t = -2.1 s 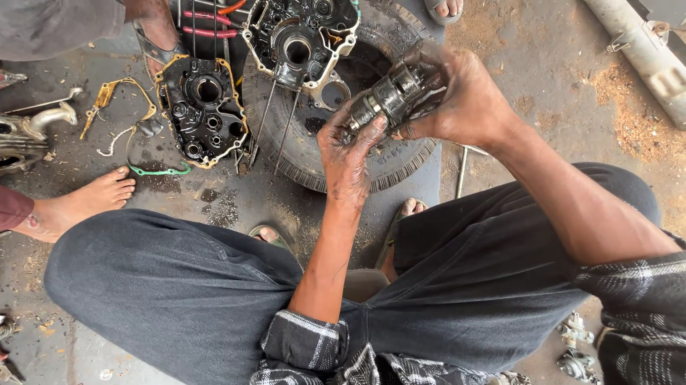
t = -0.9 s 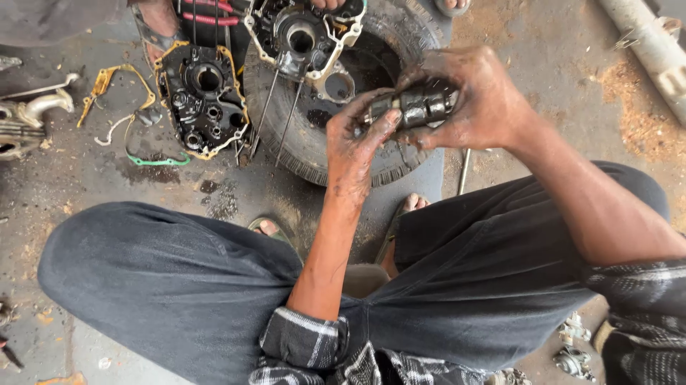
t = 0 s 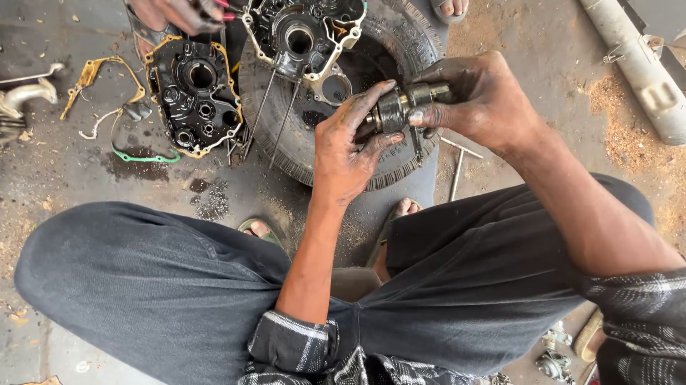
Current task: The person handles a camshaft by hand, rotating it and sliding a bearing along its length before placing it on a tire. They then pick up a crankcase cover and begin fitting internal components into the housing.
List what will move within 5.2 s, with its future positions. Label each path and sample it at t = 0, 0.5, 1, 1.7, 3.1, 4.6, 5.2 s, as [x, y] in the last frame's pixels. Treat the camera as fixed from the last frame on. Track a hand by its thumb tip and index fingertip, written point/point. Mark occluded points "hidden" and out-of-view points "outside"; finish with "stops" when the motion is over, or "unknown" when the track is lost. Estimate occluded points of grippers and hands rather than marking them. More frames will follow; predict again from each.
oily grooved metal shaft with forks: [402, 107] [406, 114] [405, 109] [401, 104] [380, 123] [386, 120] [390, 119]
left hand: [407, 140]/[390, 81] [403, 137]/[391, 96] [415, 141]/[394, 81] [413, 135]/[391, 82] [387, 144]/[374, 103] [386, 140]/[374, 107] [393, 138]/[382, 106]
right hand: [414, 119]/[413, 93] [412, 142]/[408, 88] [415, 109]/[415, 92] [414, 108]/[413, 91] [389, 111]/[391, 103] [403, 131]/[399, 91] [403, 136]/[401, 106]

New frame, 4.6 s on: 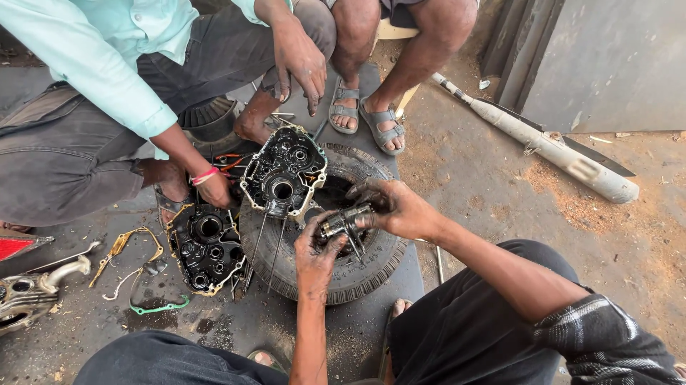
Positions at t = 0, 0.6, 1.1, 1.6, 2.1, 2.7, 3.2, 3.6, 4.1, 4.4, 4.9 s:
right hand: [357, 227]/[349, 200] [359, 231]/[355, 209] [357, 227]/[356, 210] [356, 212]/[366, 200] [351, 235]/[352, 218] [354, 240]/[349, 211] [356, 224]/[355, 217] [354, 237]/[354, 215] [352, 246]/[353, 216] [350, 234]/[357, 217] [358, 237]/[355, 197]

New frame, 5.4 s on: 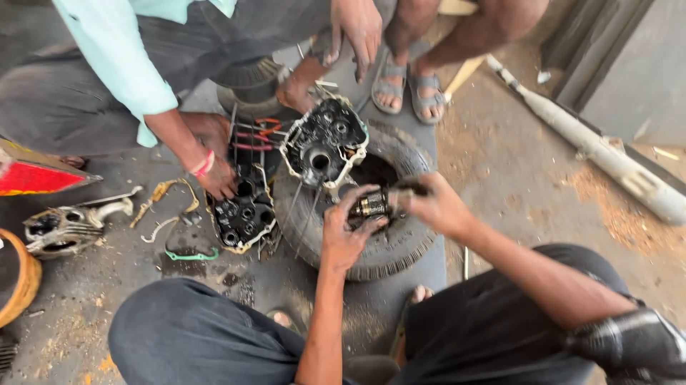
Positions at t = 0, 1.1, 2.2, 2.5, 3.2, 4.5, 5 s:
oily grooved metal shaft with forks: [378, 203] [380, 205] [385, 192] [387, 187] [381, 186] [387, 185] [377, 180]
left hand: [389, 216]/[379, 184] [391, 219]/[378, 184] [383, 211]/[372, 180] [388, 208]/[373, 174] [384, 203]/[372, 175] [392, 198]/[379, 169] [385, 193]/[371, 166]
right hand: [390, 203]/[395, 182] [389, 185]/[391, 185] [406, 213]/[380, 158] [400, 214]/[389, 160] [393, 198]/[388, 165] [427, 134]/[397, 128] [396, 201]/[381, 180]

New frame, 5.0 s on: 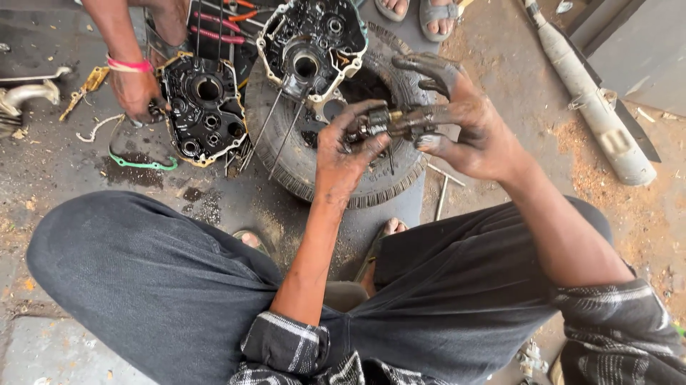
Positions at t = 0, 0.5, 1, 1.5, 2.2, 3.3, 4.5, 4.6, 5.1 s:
oily grooved metal shaft with forks: [390, 123] [399, 118] [361, 108] [365, 116] [394, 150] [383, 127] [363, 119] [368, 114] [379, 117]
left hand: [394, 140]/[382, 105] [400, 144]/[388, 100] [366, 127]/[350, 90] [368, 136]/[354, 98] [398, 163]/[391, 128] [373, 146]/[360, 117] [345, 132]/[331, 112] [345, 131]/[327, 113] [354, 135]/[337, 110]
right hand: [417, 151]/[400, 122] [439, 84]/[435, 94] [393, 130]/[404, 109] [382, 143]/[378, 131] [412, 120]/[417, 101] [395, 153]/[394, 88] [395, 165]/[395, 119] [395, 149]/[399, 116] [396, 150]/[406, 83]

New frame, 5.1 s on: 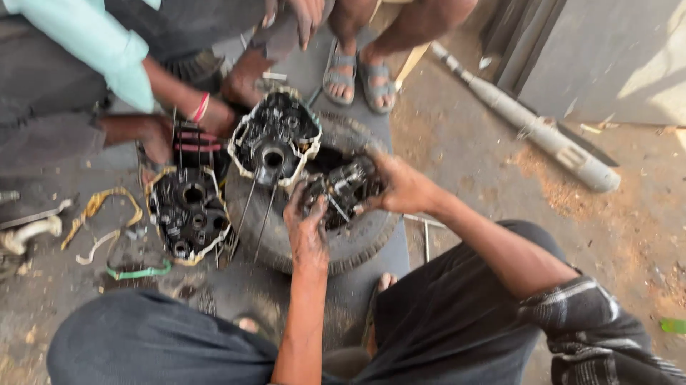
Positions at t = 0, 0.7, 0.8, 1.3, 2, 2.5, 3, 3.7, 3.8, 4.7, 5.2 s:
oily grooved metal shaft with forks: [340, 184] [347, 187] [348, 187] [349, 189] [350, 184] [351, 183] [353, 183] [341, 180] [341, 181] [357, 182] [360, 199]
left hand: [323, 203]/[306, 184] [344, 202]/[332, 178] [346, 203]/[331, 177] [354, 207]/[333, 177] [345, 197]/[332, 177] [357, 201]/[333, 175] [356, 207]/[331, 175] [323, 199]/[323, 175] [321, 204]/[322, 176] [341, 202]/[334, 169] [363, 216]/[360, 185]
right hand: [358, 210]/[353, 154] [362, 191]/[347, 147] [361, 192]/[346, 158] [363, 208]/[358, 173] [371, 197]/[360, 163] [374, 198]/[362, 164] [368, 195]/[366, 167] [361, 211]/[359, 157] [360, 206]/[361, 160] [369, 204]/[368, 159] [376, 212]/[362, 178]

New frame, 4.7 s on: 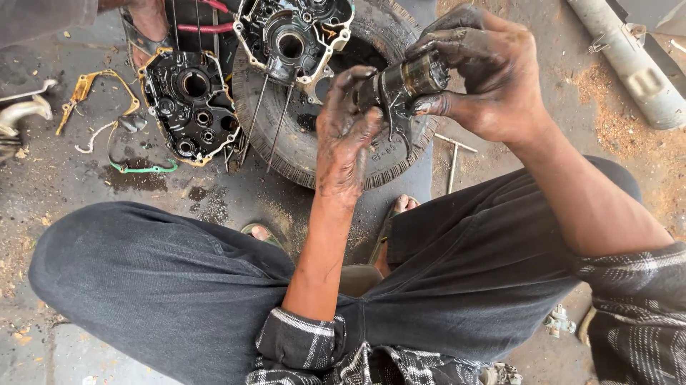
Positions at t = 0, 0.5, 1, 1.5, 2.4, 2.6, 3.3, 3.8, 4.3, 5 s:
oily grooved metal shaft with forks: [399, 84] [398, 110] [396, 102] [396, 109] [341, 113] [300, 131] [232, 184] [236, 199] [237, 189] [230, 188]
left hand: [375, 111]/[367, 65] [398, 133]/[397, 91] [387, 125]/[390, 87] [389, 132]/[392, 93] [344, 117]/[340, 104] [298, 129]/[297, 130] [214, 174]/[221, 177] [225, 175]/[235, 178] [218, 185]/[231, 187] [214, 185]/[231, 187]
right hand: [413, 117]/[420, 51] [418, 130]/[409, 80] [411, 132]/[407, 73] [419, 130]/[411, 77] [389, 114]/[357, 38] [373, 111]/[331, 44] [338, 131]/[284, 88] [330, 184]/[290, 147] [338, 180]/[297, 144] [331, 184]/[293, 156]

